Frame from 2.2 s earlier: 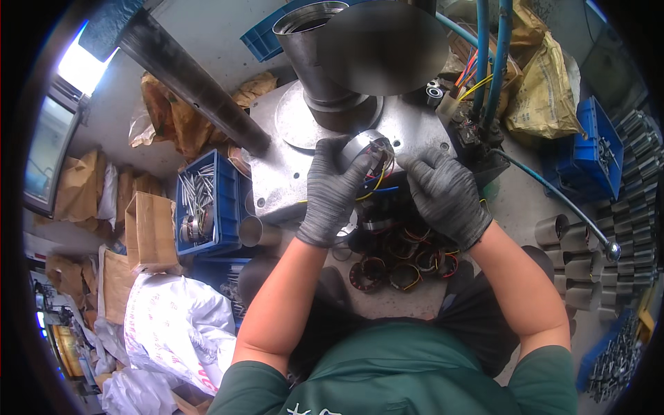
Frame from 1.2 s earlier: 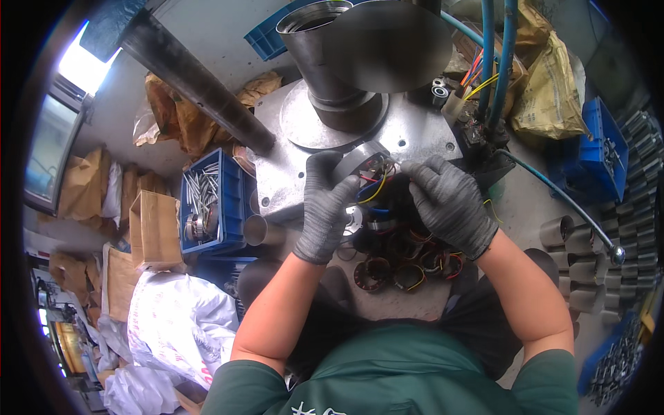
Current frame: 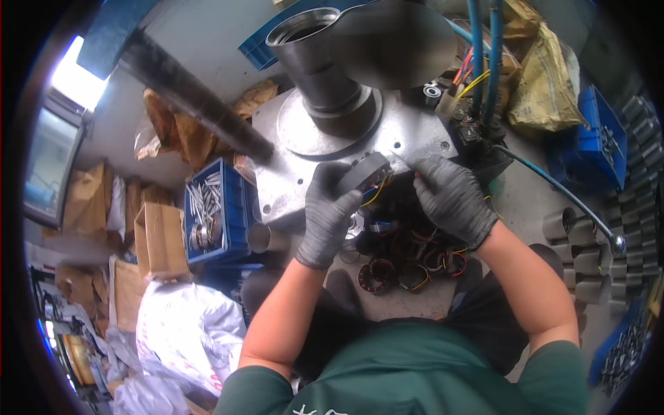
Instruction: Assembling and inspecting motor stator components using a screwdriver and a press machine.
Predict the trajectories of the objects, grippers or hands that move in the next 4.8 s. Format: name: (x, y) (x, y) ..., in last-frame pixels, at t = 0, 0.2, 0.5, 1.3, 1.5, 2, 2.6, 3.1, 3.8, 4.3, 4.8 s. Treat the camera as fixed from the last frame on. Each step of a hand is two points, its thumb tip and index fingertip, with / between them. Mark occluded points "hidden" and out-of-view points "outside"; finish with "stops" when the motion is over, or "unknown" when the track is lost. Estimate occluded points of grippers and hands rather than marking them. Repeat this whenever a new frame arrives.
ring-shaped motor stator with colored wires: (365, 176) (360, 173) (339, 179) (350, 167) (355, 159) (362, 157) (362, 157) (367, 156) (352, 162) (343, 171) (346, 150)
orange-handled screwdriver: (418, 175) (430, 176) (437, 163) (412, 197) (424, 180) (430, 138) (430, 139) (435, 146) (416, 173) (403, 183) (404, 189)
left hand: (358, 194)/(348, 168) (352, 189)/(342, 160) (327, 192)/(320, 163) (332, 173)/(325, 149) (337, 163)/(330, 145) (342, 157)/(337, 138) (343, 156)/(337, 137) (348, 156)/(339, 137) (339, 177)/(332, 130) (329, 186)/(318, 154) (341, 172)/(325, 149)
right hand: (422, 182)/(414, 168) (429, 177)/(424, 162) (437, 169)/(432, 151) (431, 202)/(418, 187) (436, 178)/(435, 156) (444, 137)/(447, 126) (444, 140)/(448, 128) (454, 145)/(451, 125) (422, 172)/(421, 158) (410, 191)/(408, 177) (410, 205)/(407, 188)

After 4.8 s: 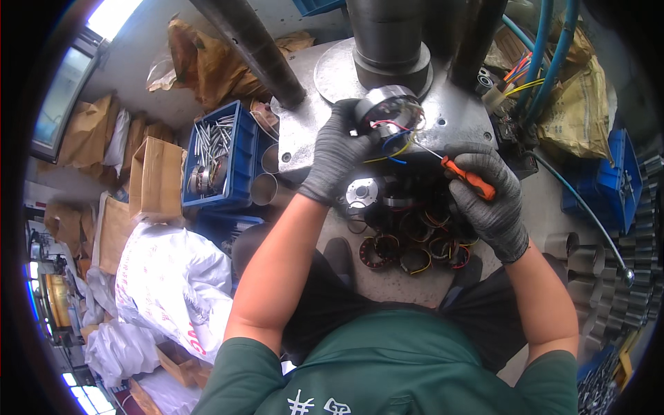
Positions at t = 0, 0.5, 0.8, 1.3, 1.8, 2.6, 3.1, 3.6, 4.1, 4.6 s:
ring-shaped motor stator with colored wires: (390, 113) (406, 122) (409, 122) (420, 126) stops
orange-handled screwdriver: (452, 166) (429, 166) (424, 174) (433, 176) (429, 178) (426, 183) (428, 185) (429, 185) (428, 180) (427, 179)
left hand: (380, 133)/(367, 106) (401, 148)/(382, 93) (400, 147)/(382, 97) (407, 150)/(388, 109) stops
right hand: (454, 185)/(457, 166) (431, 185)/(428, 168) (433, 195)/(421, 178) (436, 194)/(426, 173) (431, 188)/(418, 165) stops

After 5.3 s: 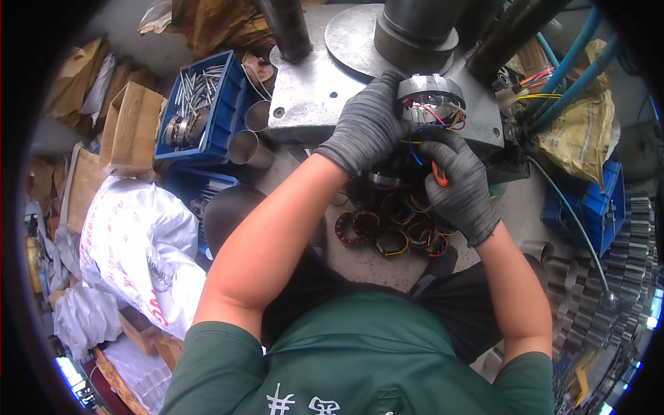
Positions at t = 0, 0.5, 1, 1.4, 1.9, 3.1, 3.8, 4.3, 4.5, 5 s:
orange-handled screwdriver: (433, 160) (432, 165) (431, 168) (441, 166) (444, 161) (445, 173) (443, 173) (437, 170) (440, 177) (443, 166)
right hand: (435, 176)/(425, 149) (435, 179)/(424, 150) (435, 181)/(424, 152) (443, 178)/(433, 148) (444, 177)/(433, 148) (450, 188)/(437, 159) (449, 185)/(436, 157) (443, 186)/(432, 156) (443, 190)/(434, 159) (445, 182)/(433, 151)

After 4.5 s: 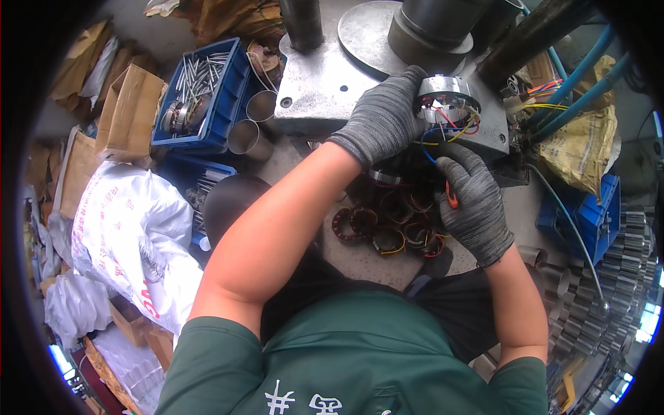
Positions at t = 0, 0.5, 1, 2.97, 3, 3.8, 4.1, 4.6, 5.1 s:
ring-shaped motor stator with colored wires: (447, 105) (449, 103) (448, 104) (438, 105) (438, 105) (429, 103) stops
orange-handled screwdriver: (447, 178) (451, 168) (448, 151) (463, 147) (466, 151) (441, 161) (440, 164) (436, 161) (437, 156)
left hand: (428, 120)/(421, 78) (428, 119)/(421, 76) (431, 123)/(420, 77) (415, 130)/(408, 76) (411, 129)/(410, 76) (407, 126)/(398, 85) (405, 125)/(395, 86) (409, 129)/(394, 87) (410, 127)/(396, 84)
right hand: (449, 192)/(442, 160) (451, 183)/(442, 152) (451, 163)/(440, 136) (467, 171)/(464, 143) (471, 175)/(467, 146) (440, 171)/(437, 149) (437, 172)/(436, 151) (424, 183)/(432, 156) (425, 174)/(429, 147)

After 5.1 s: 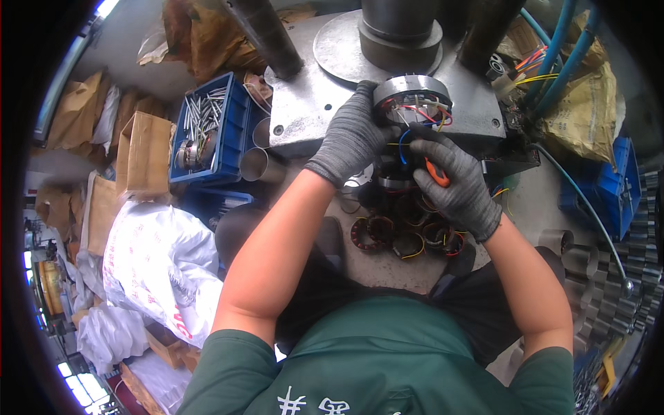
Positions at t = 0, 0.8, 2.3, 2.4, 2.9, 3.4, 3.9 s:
orange-handled screwdriver: (424, 156) (424, 165) (419, 160) (419, 167) (441, 134) (457, 147) (510, 170)
left hand: (398, 132)/(377, 93) (398, 133)/(377, 95) (396, 132)/(376, 96) (397, 133)/(376, 97) (397, 134)/(382, 91) (406, 109)/(378, 61) (381, 89)/(387, 94)
right hand: (417, 176)/(415, 149) (419, 178)/(415, 157) (414, 179)/(412, 158) (415, 181)/(411, 161) (436, 144)/(432, 127) (462, 144)/(453, 139) (514, 195)/(518, 167)

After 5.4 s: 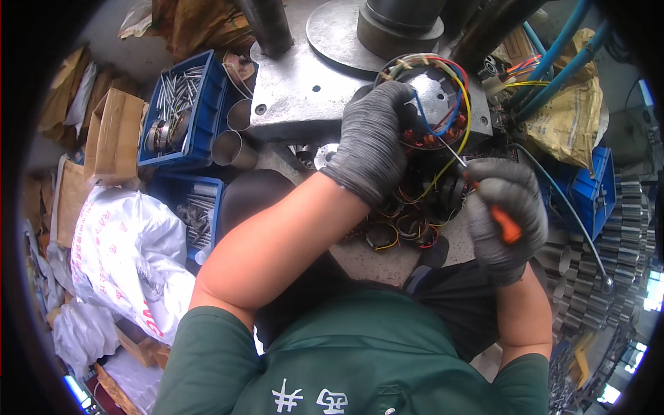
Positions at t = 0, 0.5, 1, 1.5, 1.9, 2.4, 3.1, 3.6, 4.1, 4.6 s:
ring-shaped motor stator with colored wires: (425, 103) (409, 94) (430, 92) (435, 97) (420, 102) (420, 106) (425, 100) (427, 93) (427, 98) (441, 97)
orange-handled screwdriver: (474, 183) (519, 179) (502, 183) (508, 206) (509, 213) (486, 188) (492, 187) (479, 201) (475, 171) (450, 186)
left hand: (406, 85)/(408, 88) (387, 80)/(387, 77) (424, 101)/(403, 67) (425, 106)/(405, 69) (397, 83)/(408, 91) (395, 90)/(402, 98) (407, 87)/(401, 81) (412, 87)/(411, 72) (413, 107)/(414, 83) (436, 106)/(408, 73)
right hand: (468, 198)/(483, 184) (488, 206)/(504, 208) (501, 204)/(518, 182) (520, 207)/(515, 192) (504, 224)/(522, 218) (488, 220)/(500, 189) (513, 217)/(511, 183) (500, 211)/(499, 182) (474, 190)/(486, 166) (437, 187)/(444, 167)

